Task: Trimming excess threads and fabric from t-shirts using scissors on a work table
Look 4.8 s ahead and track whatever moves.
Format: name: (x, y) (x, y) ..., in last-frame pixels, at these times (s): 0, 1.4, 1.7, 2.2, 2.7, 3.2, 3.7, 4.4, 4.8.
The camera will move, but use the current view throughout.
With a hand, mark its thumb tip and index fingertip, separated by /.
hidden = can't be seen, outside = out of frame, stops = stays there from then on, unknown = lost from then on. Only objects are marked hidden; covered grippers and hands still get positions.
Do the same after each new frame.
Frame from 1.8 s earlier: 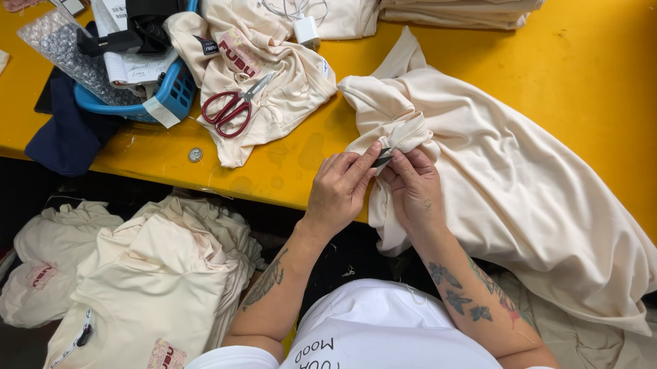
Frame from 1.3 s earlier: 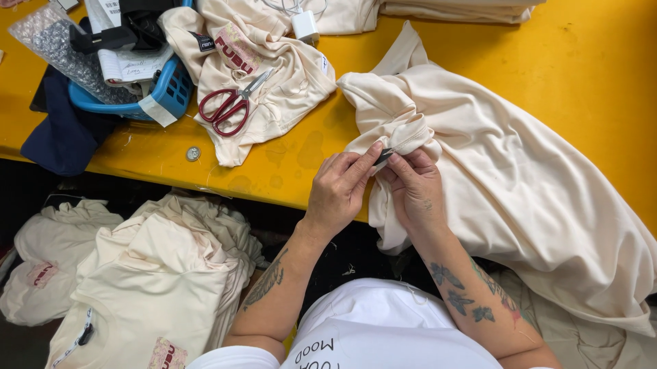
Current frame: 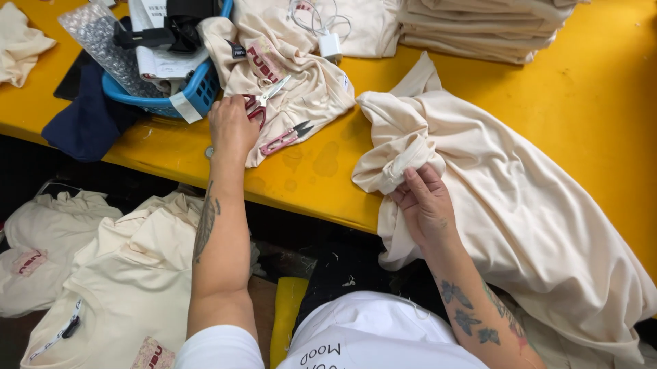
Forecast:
red-handled scissors: (259, 101) (350, 175) (348, 173) (351, 174) (353, 176) (354, 178) (354, 175) (353, 176) (349, 177)
left hand: (252, 121)/(244, 109) (343, 193)/(342, 172) (337, 191)/(338, 165) (340, 193)/(341, 167) (341, 195)/(341, 171) (338, 196)/(339, 175) (340, 197)/(339, 172) (336, 197)/(337, 174) (332, 198)/(333, 175)
right hand: (406, 167)/(405, 159) (388, 152)/(390, 147) (388, 156)/(399, 143) (381, 169)/(389, 150) (376, 169)/(384, 151) (394, 156)/(398, 140) (381, 165)/(387, 150) (374, 169)/(381, 152) (373, 168)/(383, 150)

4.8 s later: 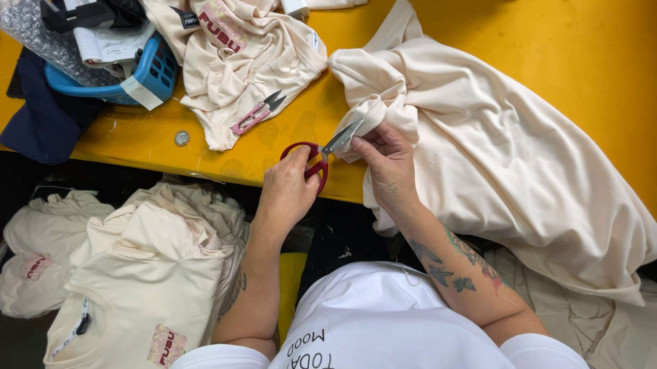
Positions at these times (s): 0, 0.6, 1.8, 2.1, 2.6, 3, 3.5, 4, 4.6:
red-handled scissors: (322, 153) (323, 153) (323, 153) (322, 155) (323, 153) (321, 154) (321, 152) (320, 148) (237, 102)
left hand: (312, 175)/(310, 150) (314, 176)/(311, 151) (315, 176)/(310, 149) (315, 180)/(310, 153) (317, 176)/(310, 150) (316, 177)/(310, 150) (317, 177)/(313, 152) (317, 172)/(312, 151) (349, 168)/(356, 121)
right hand: (350, 138)/(359, 117) (344, 146)/(353, 121) (340, 153)/(357, 115) (338, 155)/(360, 112) (332, 158)/(355, 112) (333, 161)/(358, 114) (330, 164)/(359, 113) (331, 165)/(360, 114) (402, 182)/(400, 180)

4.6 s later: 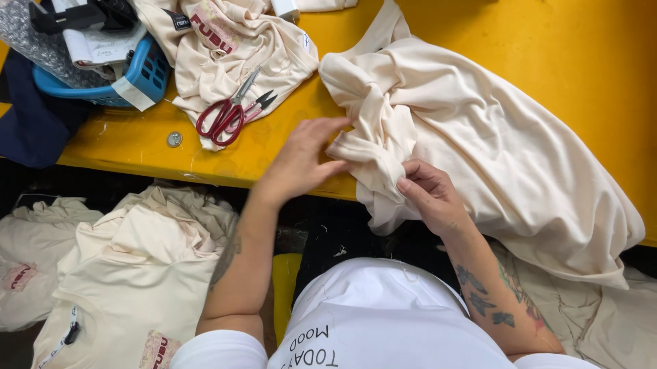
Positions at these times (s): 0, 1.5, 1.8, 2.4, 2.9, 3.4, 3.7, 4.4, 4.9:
cream t-shirt: (483, 146) hidden (518, 117) (521, 94) (475, 95) (475, 87) (468, 86) (441, 185) (411, 122)
left hand: (345, 168)/(352, 121) (397, 106)/(396, 106) (330, 60)/(332, 43) (396, 74)/(402, 66) (322, 45)/(315, 32) (334, 93)/(330, 85) (335, 95)/(330, 88) (420, 92)/(418, 72) (365, 129)/(363, 123)

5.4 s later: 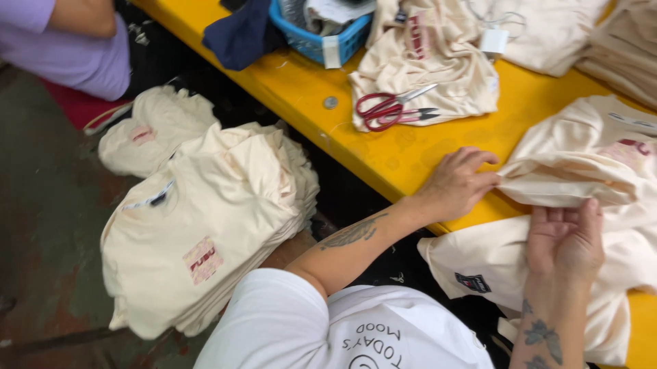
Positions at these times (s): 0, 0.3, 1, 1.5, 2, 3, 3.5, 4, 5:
cream t-shirt: (585, 205) (598, 210) (637, 213) (646, 220) (649, 223) (644, 221) (644, 222) (648, 219) (637, 219)
red-handled scissors: (394, 104) (394, 104) (403, 90) (490, 181) (510, 187) (519, 189) (519, 190) (527, 190) (554, 78)
left hand: (494, 188)/(498, 183) (457, 115)/(446, 61) (392, 112)/(386, 97) (459, 195)/(481, 173) (476, 193)/(500, 179) (486, 190)/(506, 177) (488, 188)/(505, 179) (488, 192)/(504, 182) (563, 90)/(564, 78)
right hand: (591, 197)/(591, 189) (569, 200)/(587, 186) (558, 202)/(577, 191) (567, 205)/(586, 198) (570, 204)/(588, 197) (572, 201)/(589, 193) (601, 202)/(619, 192) (591, 199)/(617, 189) (523, 202)/(517, 199)

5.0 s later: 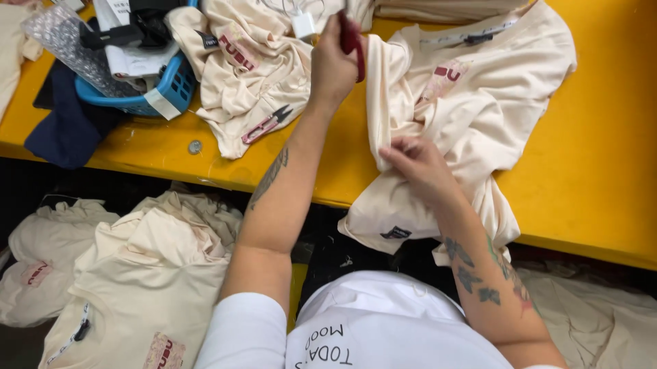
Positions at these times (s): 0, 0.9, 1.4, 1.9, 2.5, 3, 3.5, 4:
red-handled scissors: (350, 36) (360, 119) (345, 140) (354, 132) stops
left hand: (362, 43)/(356, 33) (355, 140)/(354, 126) (334, 164)/(337, 146) (335, 155)/(342, 136) (339, 150)/(345, 131) stops
right hand: (383, 149)/(381, 148) (433, 90)/(421, 98) (393, 121)/(394, 120) (398, 113)/(408, 104) (409, 106)/(414, 100) (406, 106)/(413, 98) (394, 111)/(404, 96) (400, 106)/(406, 93)

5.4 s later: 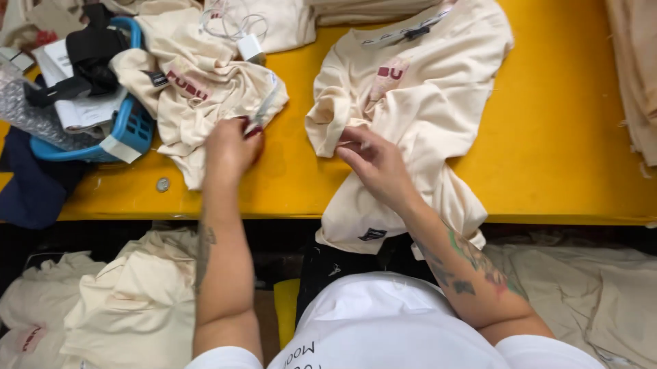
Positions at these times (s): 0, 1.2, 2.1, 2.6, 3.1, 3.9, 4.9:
cream t-shirt: (413, 118) (462, 76) (426, 81) (416, 60) (417, 63) (416, 116) (416, 137)
red-handled scissors: (254, 123) (238, 136) stops
right hand: (343, 142)/(346, 120) (621, 83)/(636, 12) (604, 93)/(607, 97) (631, 50)/(621, 49) outside/(634, 55) (601, 186)/(602, 156) (544, 235)/(556, 222)

